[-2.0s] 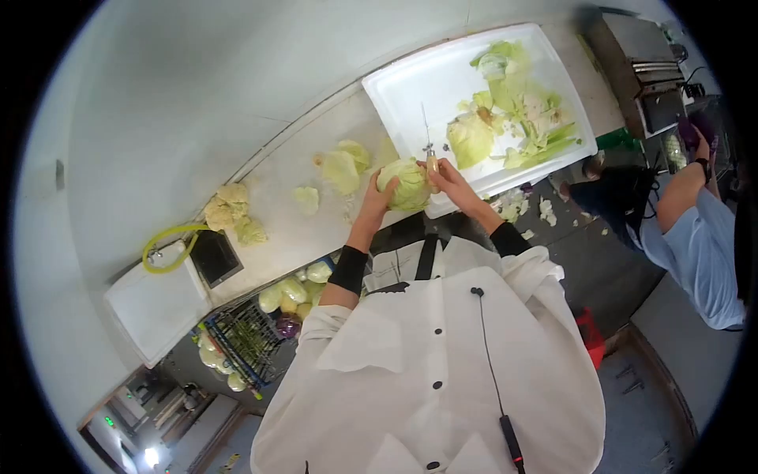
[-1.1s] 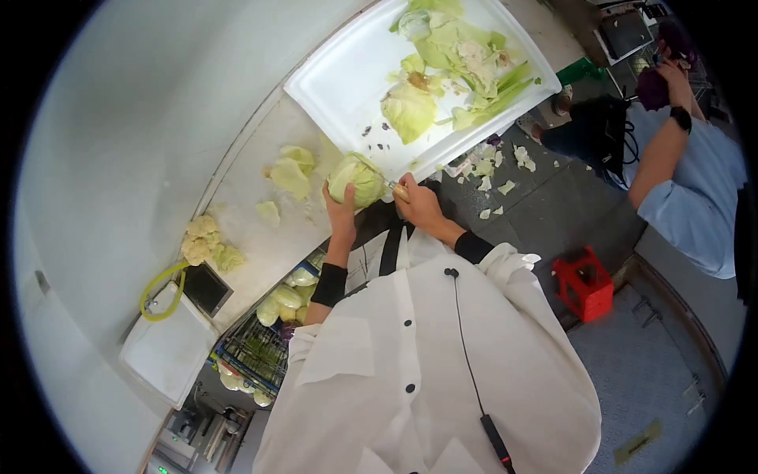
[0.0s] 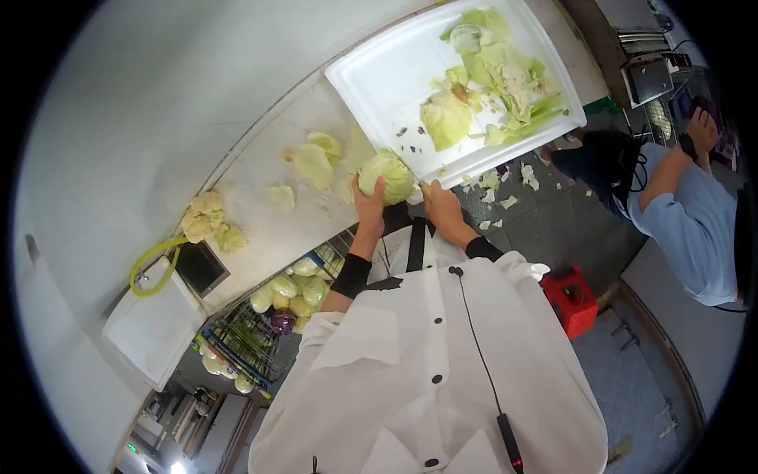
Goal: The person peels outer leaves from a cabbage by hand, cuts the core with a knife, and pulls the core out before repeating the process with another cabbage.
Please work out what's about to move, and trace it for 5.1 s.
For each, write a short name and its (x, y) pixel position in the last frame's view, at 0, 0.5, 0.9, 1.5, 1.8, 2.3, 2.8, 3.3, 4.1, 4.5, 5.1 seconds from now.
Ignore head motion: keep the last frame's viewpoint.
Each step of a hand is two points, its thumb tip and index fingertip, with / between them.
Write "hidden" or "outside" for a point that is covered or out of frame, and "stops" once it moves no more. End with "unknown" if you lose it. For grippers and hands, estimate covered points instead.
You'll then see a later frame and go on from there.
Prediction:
green cabbage head: (386, 178) (381, 179) (367, 180) (376, 220) (395, 244) (366, 268) (336, 271) (323, 258) (435, 204) (476, 206) (477, 187)
curved knife with wooden handle: (416, 177) (427, 164) (435, 126) (422, 131) stops
left hand: (378, 174)/(360, 167) (369, 178)/(358, 173) (333, 177)/(361, 164) (331, 223)/(374, 188) (334, 238)/(380, 204) (315, 238)/(368, 225) (292, 242)/(343, 234) (287, 257)/(316, 224) outside/(188, 470) outside unknown
right hand: (425, 188)/(432, 187) (432, 183)/(443, 185) (449, 154)/(454, 140) (436, 233)/(433, 214) (441, 273)/(419, 255) (415, 261)/(378, 257) (370, 265)/(351, 266) (468, 200)/(468, 196) (488, 195)/(435, 176) (519, 197)/(477, 180) (514, 170)/(475, 162)

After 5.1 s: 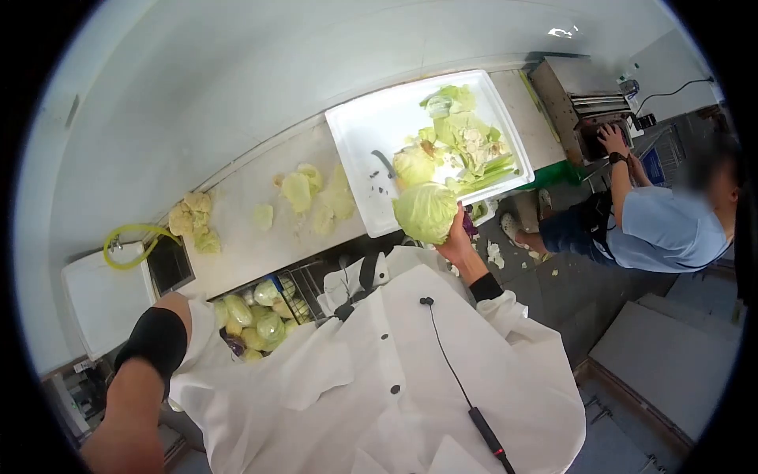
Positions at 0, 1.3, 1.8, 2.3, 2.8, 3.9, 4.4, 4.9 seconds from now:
green cabbage head: (426, 213) (335, 214) (324, 202) (328, 203) (336, 198) (339, 194) (348, 208) (334, 207)
right hand: (458, 197)/(427, 194) (364, 216)/(372, 206) (354, 210)/(359, 209) (442, 220)/(450, 214) (367, 174)/(344, 175) (351, 220)/(373, 175) (371, 196)/(382, 196) (464, 218)/(467, 218)

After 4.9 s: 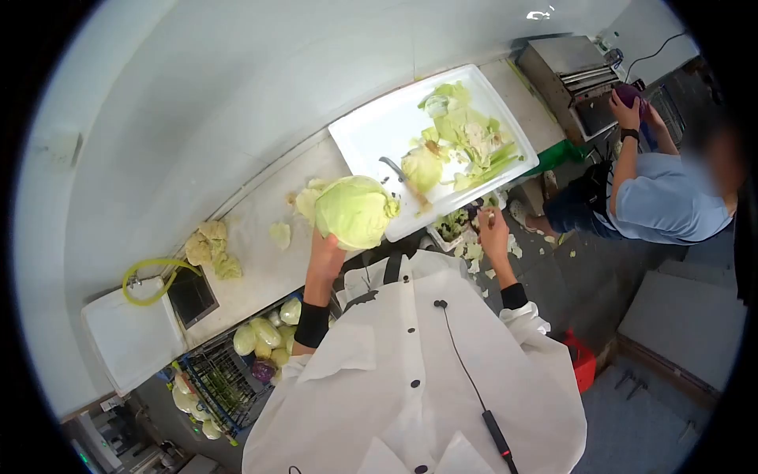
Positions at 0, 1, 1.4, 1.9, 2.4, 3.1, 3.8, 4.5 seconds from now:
green cabbage head: (354, 212) (371, 213) (323, 217) (345, 217) (385, 210) (410, 203) (370, 205) (358, 200)
left hand: (346, 235)/(332, 189) (331, 224)/(354, 196) (300, 235)/(315, 193) (291, 222)/(329, 189) (405, 241)/(349, 173) (378, 218)/(389, 185) (389, 226)/(345, 179) (376, 215)/(328, 181)
right hand: (478, 207)/(481, 207) (420, 215)/(423, 207) (481, 209)/(473, 206) (481, 205)/(485, 199) (411, 230)/(413, 158) (451, 230)/(430, 155) (404, 226)/(417, 213) (423, 209)/(429, 205)

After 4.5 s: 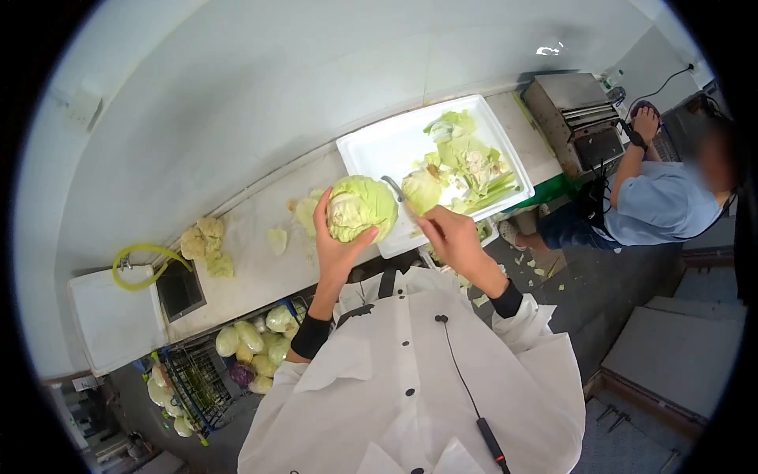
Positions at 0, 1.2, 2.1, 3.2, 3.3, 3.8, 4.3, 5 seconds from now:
green cabbage head: (361, 210) (371, 212) (357, 204) (321, 220) (317, 216) (305, 216) (326, 209) (433, 205)
left hand: (376, 226)/(335, 188) (335, 212)/(354, 200) (343, 215)/(332, 185) (304, 229)/(312, 214) (299, 226)/(301, 211) (275, 215)/(300, 201) (310, 213)/(315, 191) (333, 251)/(328, 241)
right hand: (421, 224)/(427, 221) (382, 229)/(398, 175) (389, 211)/(400, 206) (352, 231)/(353, 224) (350, 231)/(351, 227) (449, 248)/(451, 260) (366, 208)/(369, 182) (441, 200)/(447, 198)

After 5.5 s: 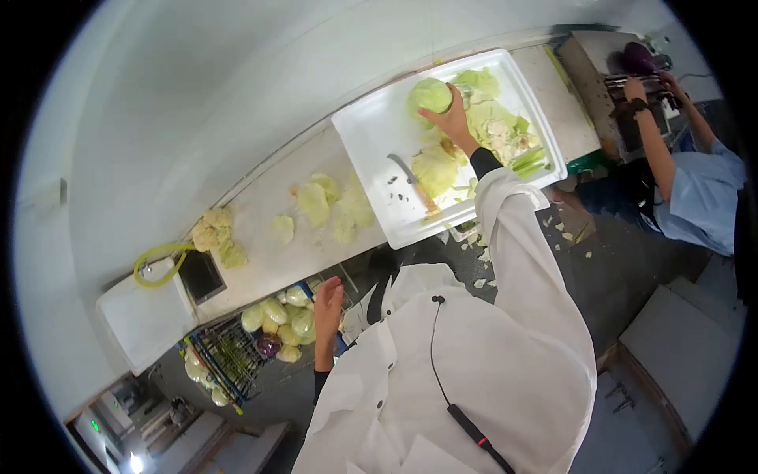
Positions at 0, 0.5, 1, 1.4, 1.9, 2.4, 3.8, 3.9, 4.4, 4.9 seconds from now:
green cabbage head: (430, 100) (432, 119) (432, 119) (432, 119) (429, 120) (399, 142) (340, 263) (337, 262) (341, 265) (331, 261)
large outer cabbage leaf: hidden hidden hidden hidden hidden hidden hidden hidden (373, 234) (395, 219)
left hand: (339, 285)/(336, 276) (342, 268)/(339, 257) (324, 278)/(331, 269) (309, 298)/(316, 288) (307, 322)/(313, 314) (309, 247)/(310, 229) (351, 277)/(309, 215) (355, 278)/(307, 218) (362, 287)/(312, 224) (341, 278)/(295, 225)
right hand: (422, 108)/(449, 81) (445, 141)/(461, 117) (450, 226)/(448, 216) (435, 164)/(455, 149) (417, 104)/(459, 105) (405, 143)/(419, 108) (380, 250)/(384, 224) (380, 250)/(388, 230) (386, 247)/(393, 237) (418, 225)/(414, 228)

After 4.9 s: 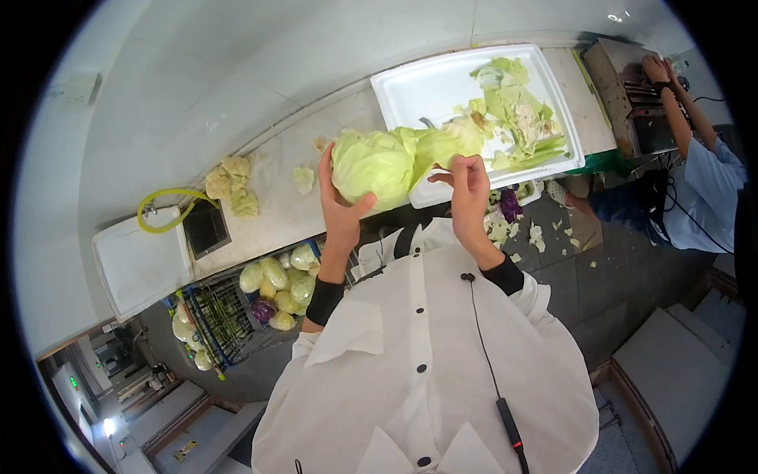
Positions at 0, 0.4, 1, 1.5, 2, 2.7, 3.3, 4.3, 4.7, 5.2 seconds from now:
green cabbage head: (372, 171) (390, 174) (352, 165) (357, 168) (361, 171) (362, 177) (354, 173) (359, 170) (368, 177) (367, 178)
large outer cabbage leaf: (436, 149) (445, 158) (464, 149) (406, 171) (407, 178) (419, 170) (408, 161) (417, 163) (415, 168) (429, 163)
left hand: (379, 191)/(336, 141) (406, 200)/(352, 144) (332, 183)/(328, 147) (322, 178)/(346, 152) (358, 193)/(326, 143) (345, 198)/(331, 140) (327, 192)/(330, 147) (319, 183)/(346, 151) (364, 188)/(346, 154) (359, 203)/(345, 153)
right hand: (457, 156)/(453, 161) (465, 141)/(453, 139) (434, 143)/(436, 143) (387, 176)/(400, 143) (398, 183)/(400, 146) (403, 171)/(409, 149) (424, 161)/(417, 147) (406, 172)/(417, 142) (410, 185)/(419, 149) (427, 173)/(426, 142)

